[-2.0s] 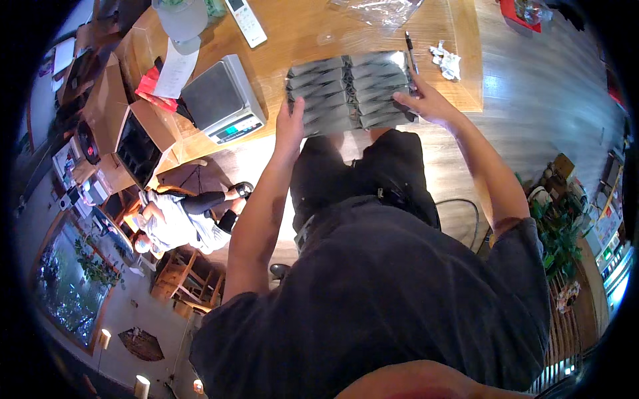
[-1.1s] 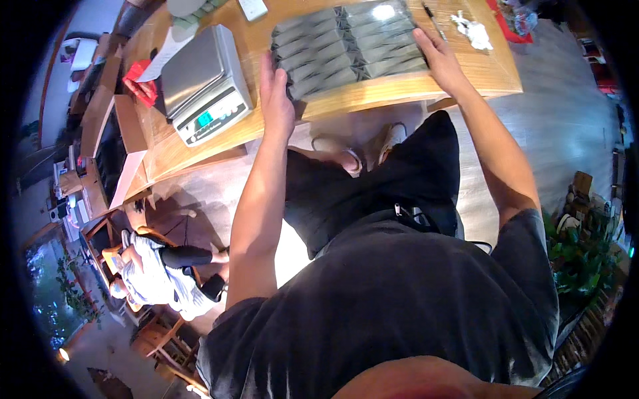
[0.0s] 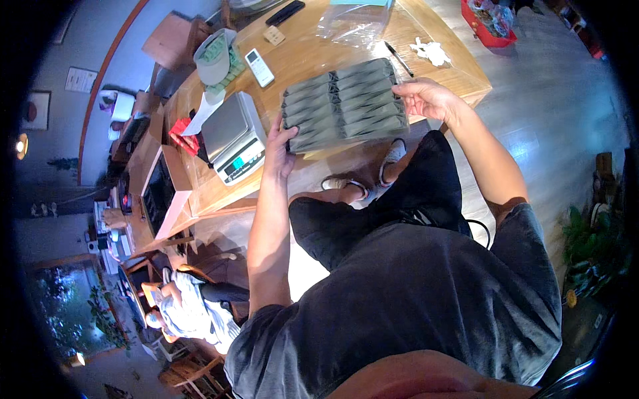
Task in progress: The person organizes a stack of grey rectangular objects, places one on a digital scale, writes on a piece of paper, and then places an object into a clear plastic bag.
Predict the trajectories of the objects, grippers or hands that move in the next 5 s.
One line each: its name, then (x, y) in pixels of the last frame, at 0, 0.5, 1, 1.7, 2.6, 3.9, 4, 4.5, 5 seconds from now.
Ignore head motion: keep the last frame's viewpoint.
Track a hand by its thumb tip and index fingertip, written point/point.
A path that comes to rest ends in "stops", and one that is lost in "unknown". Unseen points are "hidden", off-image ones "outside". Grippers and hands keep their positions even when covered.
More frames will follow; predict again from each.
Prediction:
clear plastic bag: (342, 105) (347, 103) (341, 102) (340, 107) (340, 107) (232, 38) (231, 32) (239, 7) (239, 5)
bunch of grey pouches: (342, 105) (347, 103) (341, 102) (340, 107) (340, 107) (233, 41) (231, 35) (233, 10) (235, 8)
left hand: (297, 130)/(288, 110) (305, 124)/(290, 106) (298, 125)/(285, 109) (292, 127)/(285, 109) (294, 129)/(286, 108) (199, 27)/(180, 15) (198, 22)/(176, 8) outside outside
right hand: (394, 88)/(398, 89) (397, 89)/(397, 81) (416, 93)/(397, 75) (409, 106)/(405, 92) (393, 96)/(394, 92) (334, 57)/(354, 41) (332, 67)/(355, 39) (337, 82)/(338, 56) (336, 82)/(339, 58)

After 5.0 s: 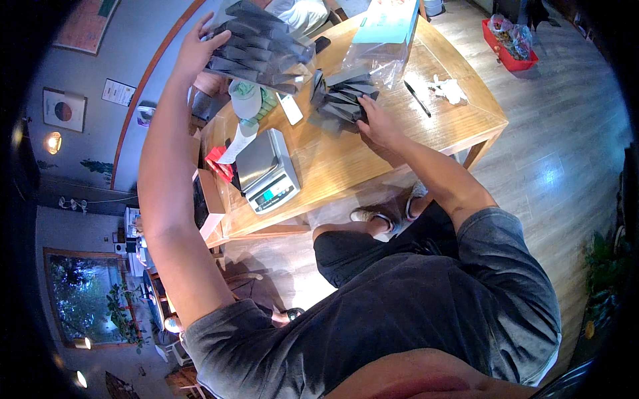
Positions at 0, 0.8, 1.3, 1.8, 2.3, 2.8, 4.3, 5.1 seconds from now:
clear plastic bag: (265, 50) (277, 73) (266, 76) (262, 67) (261, 69) (261, 71) (264, 60) (252, 65)
bunch of grey pouches: (262, 52) (275, 90) (249, 98) (244, 83) (244, 80) (244, 80) (265, 66) (301, 89)
left hand: (230, 31)/(214, 14) (229, 76)/(213, 67) (218, 79)/(203, 71) (205, 64)/(196, 59) (207, 64)/(192, 60) (205, 66)/(196, 58) (214, 52)/(202, 38) (204, 59)/(190, 43)
right hand: (360, 121)/(362, 97) (355, 92)/(354, 77) (339, 81)/(332, 80) (336, 77)/(327, 70) (326, 90)/(319, 86) (335, 76)/(323, 80) (337, 48)/(328, 56) (331, 69)/(335, 66)

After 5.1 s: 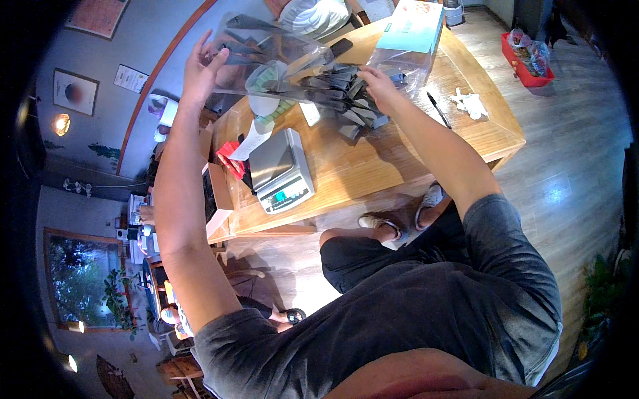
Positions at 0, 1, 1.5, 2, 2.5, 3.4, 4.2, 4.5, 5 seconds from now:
clear plastic bag: (277, 60) (267, 38) (284, 56) (289, 62) (288, 65) (297, 70) (295, 64) stops
bunch of grey pouches: (337, 92) (351, 111) stops
left hand: (227, 49)/(214, 32) (222, 31)/(205, 10) (237, 57)/(219, 40) (240, 62)/(218, 47) (230, 63)/(212, 50) (238, 61)/(221, 46) (243, 54)/(224, 40) (236, 52)/(219, 37) (237, 57)/(218, 40)
right hand: (356, 72)/(359, 69) (396, 125)/(401, 105) (395, 125)/(401, 106) (395, 120)/(401, 102) (346, 73)/(354, 67) (358, 77)/(348, 94) (359, 83)/(358, 81) (355, 81)/(357, 80) (361, 83)/(353, 87)

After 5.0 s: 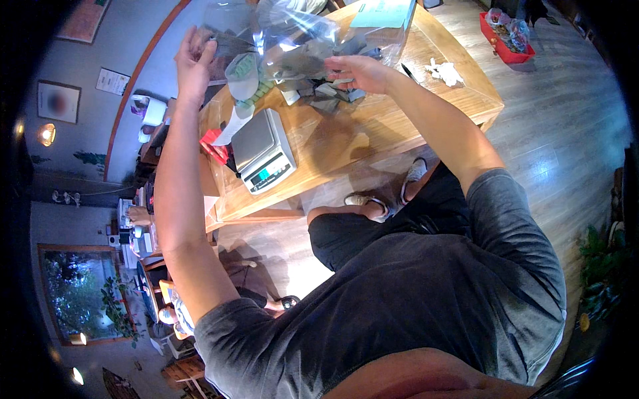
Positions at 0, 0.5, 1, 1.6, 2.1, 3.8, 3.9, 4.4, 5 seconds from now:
clear plastic bag: (272, 42) (265, 33) (256, 26) (260, 48) (266, 44) (246, 31) (245, 31) (254, 38) (250, 58)
left hand: (214, 41)/(197, 28) (224, 33)/(204, 16) (205, 29)/(182, 20) (188, 57)/(183, 51) (211, 10)/(206, 3) (178, 21)/(180, 21) (178, 22)/(180, 23) (181, 34)/(183, 32) (181, 57)/(183, 57)
right hand: (334, 57)/(327, 62) (339, 58)/(344, 53) (341, 59)/(344, 55) (337, 40)/(330, 40) (333, 52)/(327, 59) (321, 48)/(319, 43) (322, 47)/(318, 43) (323, 39)/(314, 42) (328, 47)/(321, 48)

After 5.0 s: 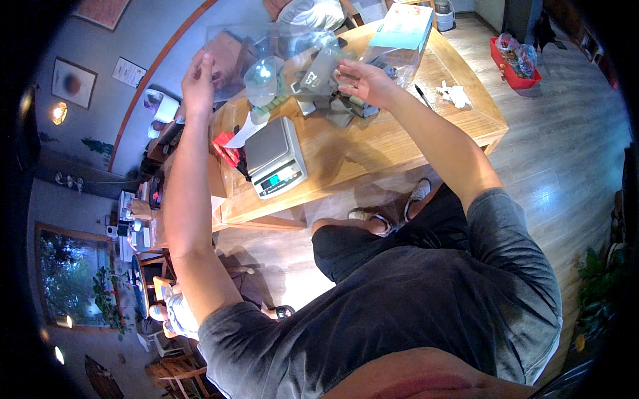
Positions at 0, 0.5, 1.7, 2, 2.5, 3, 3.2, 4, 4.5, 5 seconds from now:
clear plastic bag: (275, 65) (284, 73) (363, 83) (390, 77) (390, 68) stops
grey pouch with gold print: (318, 76) (331, 84) (386, 135) (388, 129) (384, 125) (357, 142) (340, 152) (335, 145) stops
white sheet of paper with writing: (246, 131) (246, 131) (246, 131) (246, 131) (246, 131) (246, 131) (246, 131) (246, 131) (253, 128) (243, 105)
left hand: (208, 54)/(209, 55) (214, 68)/(218, 67) (317, 40)/(329, 46) (362, 36)/(366, 36) (376, 48)/(370, 46) (363, 153)/(350, 148) (345, 148)/(336, 141) (252, 127)/(249, 127) (240, 139)/(240, 141) (232, 113)/(234, 103)
right hand: (348, 62)/(341, 63) (354, 65)/(350, 65) (388, 128)/(393, 120) (389, 129)/(394, 118) (390, 127)/(393, 118) (382, 138)/(387, 130) (378, 136)/(385, 119) (441, 106)/(440, 92) (435, 105)/(432, 92) (434, 103)/(432, 88)

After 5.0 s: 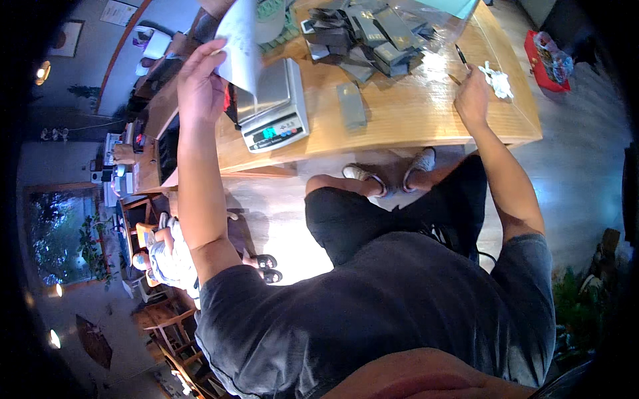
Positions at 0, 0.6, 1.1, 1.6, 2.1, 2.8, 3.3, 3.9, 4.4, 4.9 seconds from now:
grey pouch with gold print: (351, 106) (351, 106) (351, 106) (351, 106) (351, 106) (358, 110) (375, 114) (386, 113) (358, 105) (360, 105)
black pen: (462, 58) (503, 99) (468, 100) (470, 96) (470, 98) (467, 97) (466, 96) (465, 96) (465, 95) (469, 88)
white sheet of paper with writing: (238, 45) (430, 106) (440, 87) stops
left hand: (222, 54)/(225, 42) (402, 82)/(414, 73) (422, 126)/(425, 108) (429, 131)/(430, 113) (402, 120)/(381, 93) (372, 137)/(308, 132) (394, 148)/(305, 141) (356, 135)/(384, 127) (376, 132)/(347, 105) (435, 133)/(434, 115)
right hand: (469, 80)/(471, 64) (489, 97)/(495, 85) (458, 109)/(463, 96) (454, 83)/(454, 82) (454, 91)/(453, 87) (450, 89)/(449, 86) (449, 89)/(448, 85) (448, 90)/(447, 85) (446, 90)/(445, 86) (451, 87)/(451, 88)

